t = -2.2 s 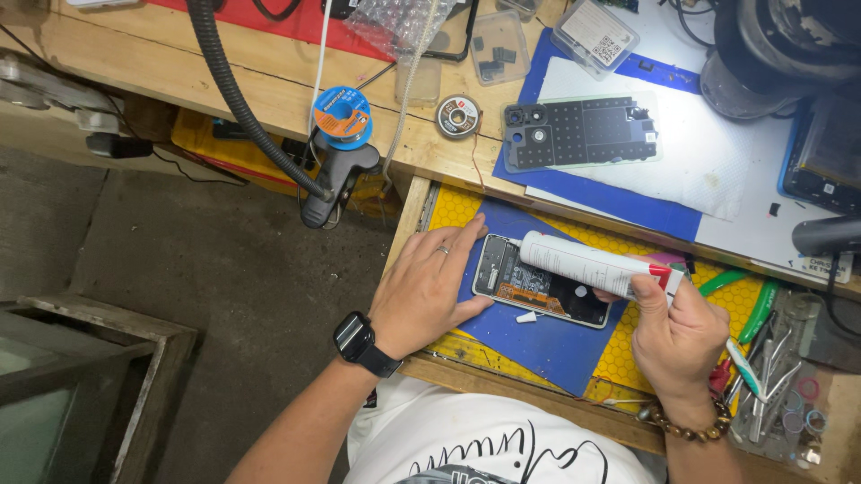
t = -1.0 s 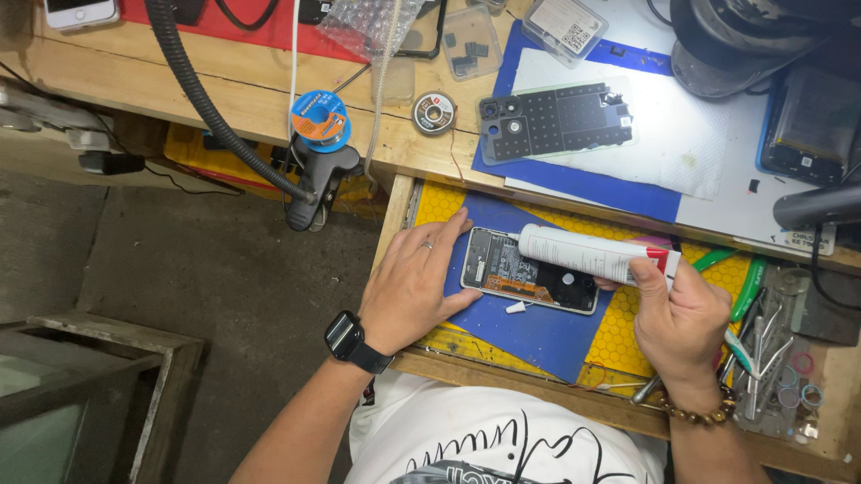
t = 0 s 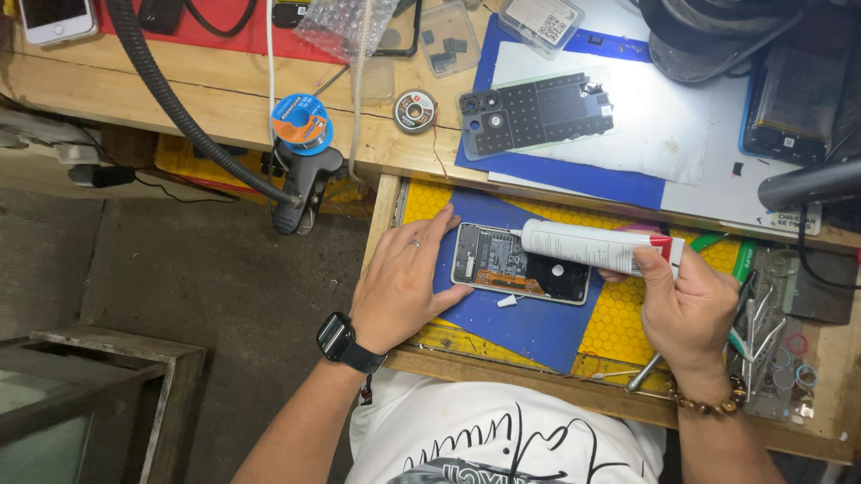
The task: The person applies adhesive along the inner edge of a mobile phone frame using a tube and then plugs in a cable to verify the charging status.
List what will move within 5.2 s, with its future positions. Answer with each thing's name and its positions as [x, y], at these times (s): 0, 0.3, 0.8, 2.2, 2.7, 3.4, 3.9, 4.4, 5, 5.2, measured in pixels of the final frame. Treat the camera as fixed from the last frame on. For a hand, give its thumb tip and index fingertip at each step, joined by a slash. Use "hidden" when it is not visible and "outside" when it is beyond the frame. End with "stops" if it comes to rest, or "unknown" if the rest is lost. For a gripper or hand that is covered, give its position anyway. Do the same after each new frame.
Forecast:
white and red adhesive tube: [599, 247] [603, 250] [615, 252] [638, 252] [650, 253] [667, 256] [676, 259] [682, 263] [687, 273] [686, 278]
right hand: [637, 244]/[631, 245] [642, 249]/[639, 245] [655, 251]/[653, 244] [679, 251]/[673, 248] [693, 251]/[688, 248] [712, 254]/[708, 250] [723, 258]/[721, 251] [727, 266]/[732, 259] [726, 281]/[740, 272] [724, 286]/[737, 278]

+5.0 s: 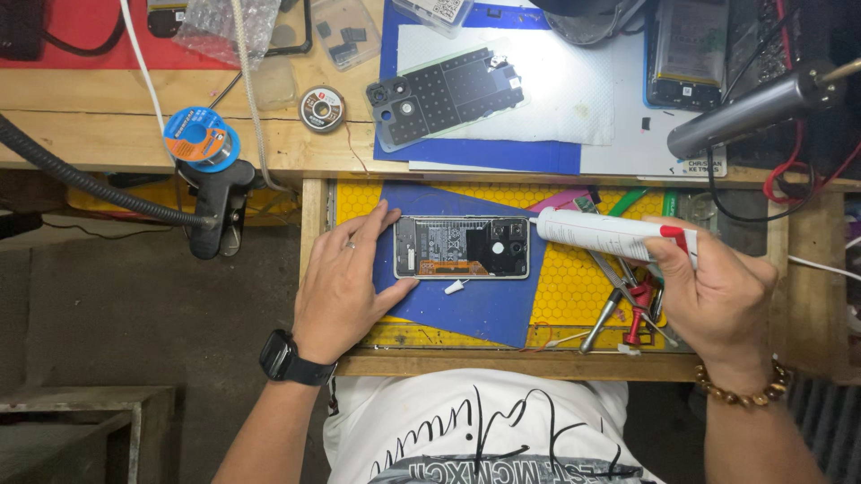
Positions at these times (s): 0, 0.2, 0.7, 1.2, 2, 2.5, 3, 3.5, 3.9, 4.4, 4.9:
white and red adhesive tube: [615, 235] [614, 240] [613, 249] [596, 266] [585, 278] [587, 278] [595, 283] [601, 291] [601, 294] [606, 303] [608, 308]
opened phone with exposed battery: [461, 247] [461, 251] [463, 251] [462, 251] [458, 257] [454, 269] stops
small blue work mat: [460, 265] [460, 265] [460, 265] [460, 265] [455, 267] [450, 276] stops
left hand: [411, 284]/[383, 201] [411, 286]/[382, 203] [411, 287]/[383, 203] [413, 286]/[384, 203] [414, 297]/[387, 214] [423, 318]/[388, 239] [427, 320]/[389, 242] [428, 321]/[391, 243] [426, 321]/[389, 243] stops
right hand: [648, 237]/[660, 226] [648, 242]/[659, 232] [645, 255]/[660, 242] [625, 281]/[640, 262] [613, 300]/[629, 282] [618, 294]/[632, 281] [628, 298]/[643, 286] [633, 308]/[648, 294] [635, 312]/[649, 296] [634, 316]/[651, 305] [640, 320]/[654, 310]

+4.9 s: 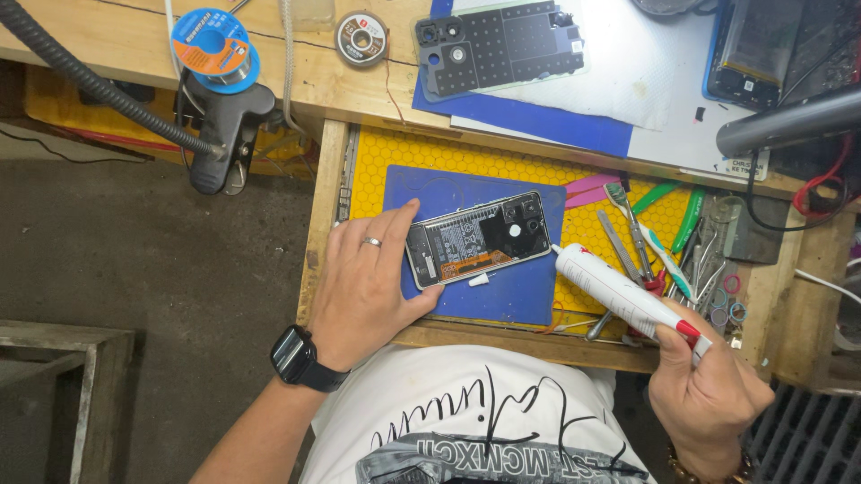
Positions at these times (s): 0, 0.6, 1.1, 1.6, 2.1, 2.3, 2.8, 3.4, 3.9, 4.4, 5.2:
white and red adhesive tube: [630, 298] [630, 305] [635, 305] [653, 254] [625, 255] [622, 257] [623, 254] [625, 254] [658, 264] [654, 265] [609, 243]
opened phone with exposed battery: [478, 239] [478, 240] [478, 239] [480, 237] [457, 223] [461, 228] [469, 233] [469, 233] [468, 234] [470, 235] [473, 270]
small blue work mat: [470, 245] [470, 245] [470, 245] [470, 246] [460, 228] [460, 227] [461, 228] [461, 228] [460, 228] [458, 227] [473, 231]
small white nozzle cap: [479, 280] [479, 280] [479, 280] [487, 279] [485, 272] [481, 289] [495, 280] [495, 280] [495, 280] [531, 272] hidden
left hand: [437, 288]/[413, 201] [436, 287]/[411, 200] [437, 288]/[412, 202] [440, 290]/[415, 207] [452, 287]/[395, 217] [471, 300]/[398, 221] [467, 330]/[401, 261] [420, 250]/[461, 224] [482, 241]/[514, 241] [491, 248]/[521, 216] [432, 300]/[412, 165]
right hand: [663, 314]/[677, 305] [661, 318]/[678, 315] [678, 319]/[685, 308] [707, 269]/[667, 256] [686, 266]/[652, 249] [686, 265]/[653, 248] [685, 265]/[652, 257] [693, 265]/[656, 252] [721, 278]/[684, 270] [717, 278]/[682, 270] [680, 245]/[638, 227]

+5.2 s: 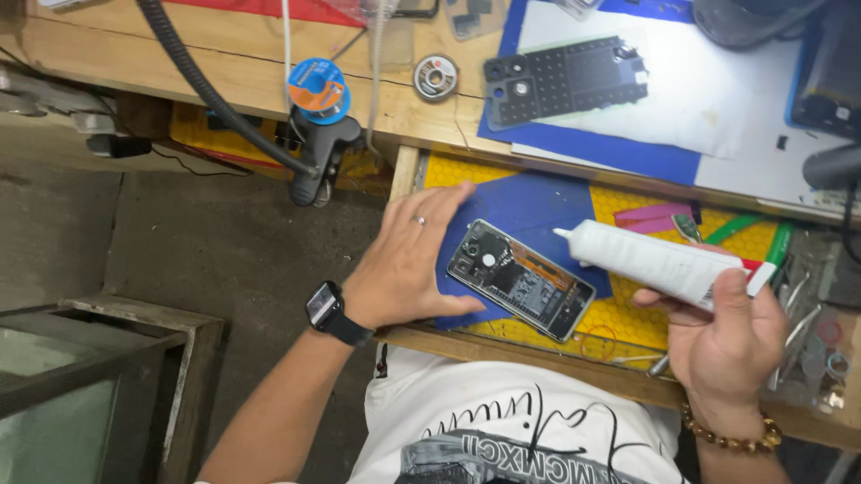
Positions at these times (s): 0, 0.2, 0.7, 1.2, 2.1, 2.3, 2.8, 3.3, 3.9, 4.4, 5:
white and red adhesive tube: [662, 266] [612, 254] [582, 256] [579, 254] [583, 253] [583, 255] [589, 258] [592, 259] [597, 262] [603, 265] [608, 270]
small blue work mat: [522, 246] [500, 236] stops
left hand: [479, 306]/[467, 182] [491, 317]/[466, 219] [522, 365]/[524, 289] [525, 366]/[526, 284] [516, 345]/[515, 296] [514, 342]/[514, 297] [513, 341]/[512, 300] [513, 339]/[512, 299] [511, 339]/[511, 297] [509, 334]/[510, 296] [507, 331]/[509, 297]
right hand: [739, 272]/[695, 253] [663, 256]/[641, 239] [618, 261]/[617, 248] [611, 259]/[614, 245] [610, 256]/[617, 245] [609, 258]/[618, 247] [618, 262]/[626, 248] [623, 264]/[631, 253] [629, 269]/[637, 260] [633, 269]/[641, 263] [637, 276]/[643, 264]

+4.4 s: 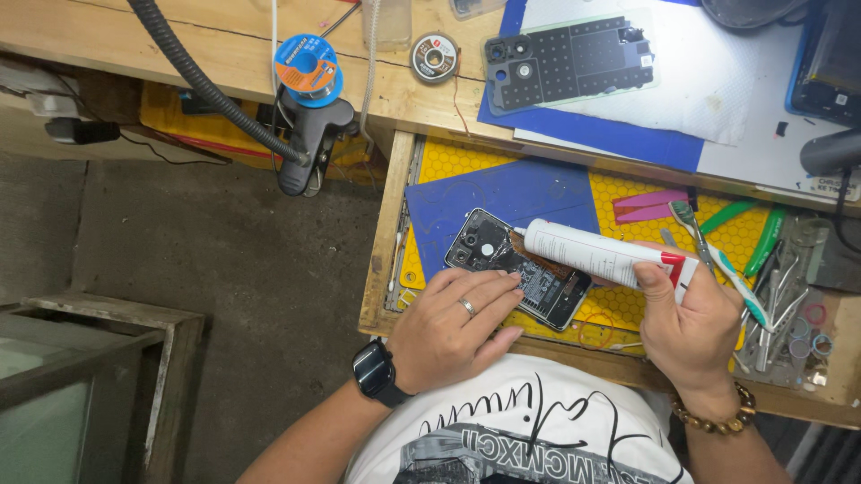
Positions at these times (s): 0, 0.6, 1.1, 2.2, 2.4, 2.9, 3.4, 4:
white and red adhesive tube: [607, 257] [612, 262] [616, 266] [629, 275] [632, 276] [646, 286] [662, 295] [672, 304]
left hand: [515, 330]/[516, 292] [512, 327]/[515, 293] [510, 325]/[514, 289] [507, 319]/[509, 289] stops
right hand: [639, 262]/[645, 254] [643, 268]/[647, 255] [648, 272]/[655, 261] [663, 282]/[674, 267] [666, 284]/[676, 269] [679, 293]/[685, 276] [694, 302]/[703, 284] [704, 311]/[715, 299]

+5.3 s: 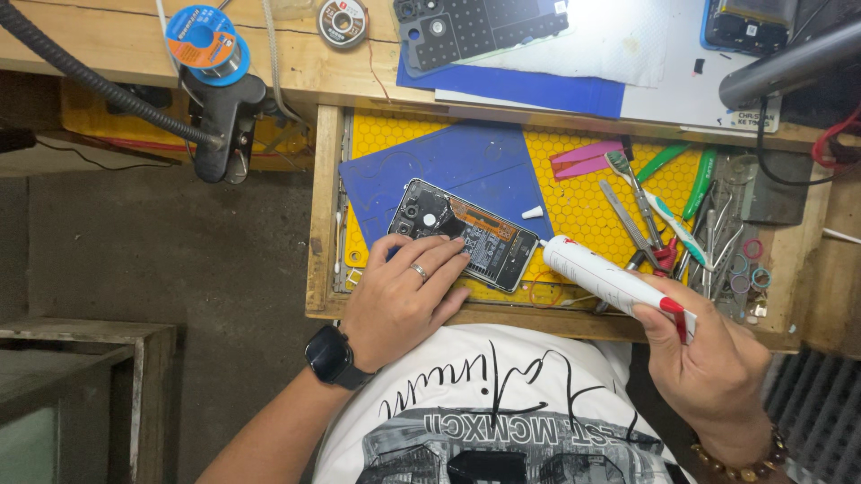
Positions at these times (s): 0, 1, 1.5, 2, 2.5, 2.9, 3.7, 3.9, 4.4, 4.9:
white and red adhesive tube: [616, 284] [645, 250] [623, 223] [599, 221] [598, 221] [597, 223] [602, 229] [604, 232] [606, 240] [611, 246]
opened phone with exposed battery: [463, 235] [464, 229] [471, 217] stops
small white nozzle cap: [533, 212] [536, 188] [508, 150] [496, 149] stops
left hand: [462, 291]/[464, 255] [454, 266]/[487, 169] [478, 253]/[461, 160] [481, 260]/[457, 167] stops
right hand: [640, 303]/[660, 280] [717, 261]/[674, 248] [662, 239]/[645, 216] [634, 236]/[631, 214] [629, 238]/[633, 217] [626, 238]/[636, 224] [632, 242]/[641, 230] [633, 245]/[643, 236] [636, 251]/[646, 244] [642, 260]/[651, 253]

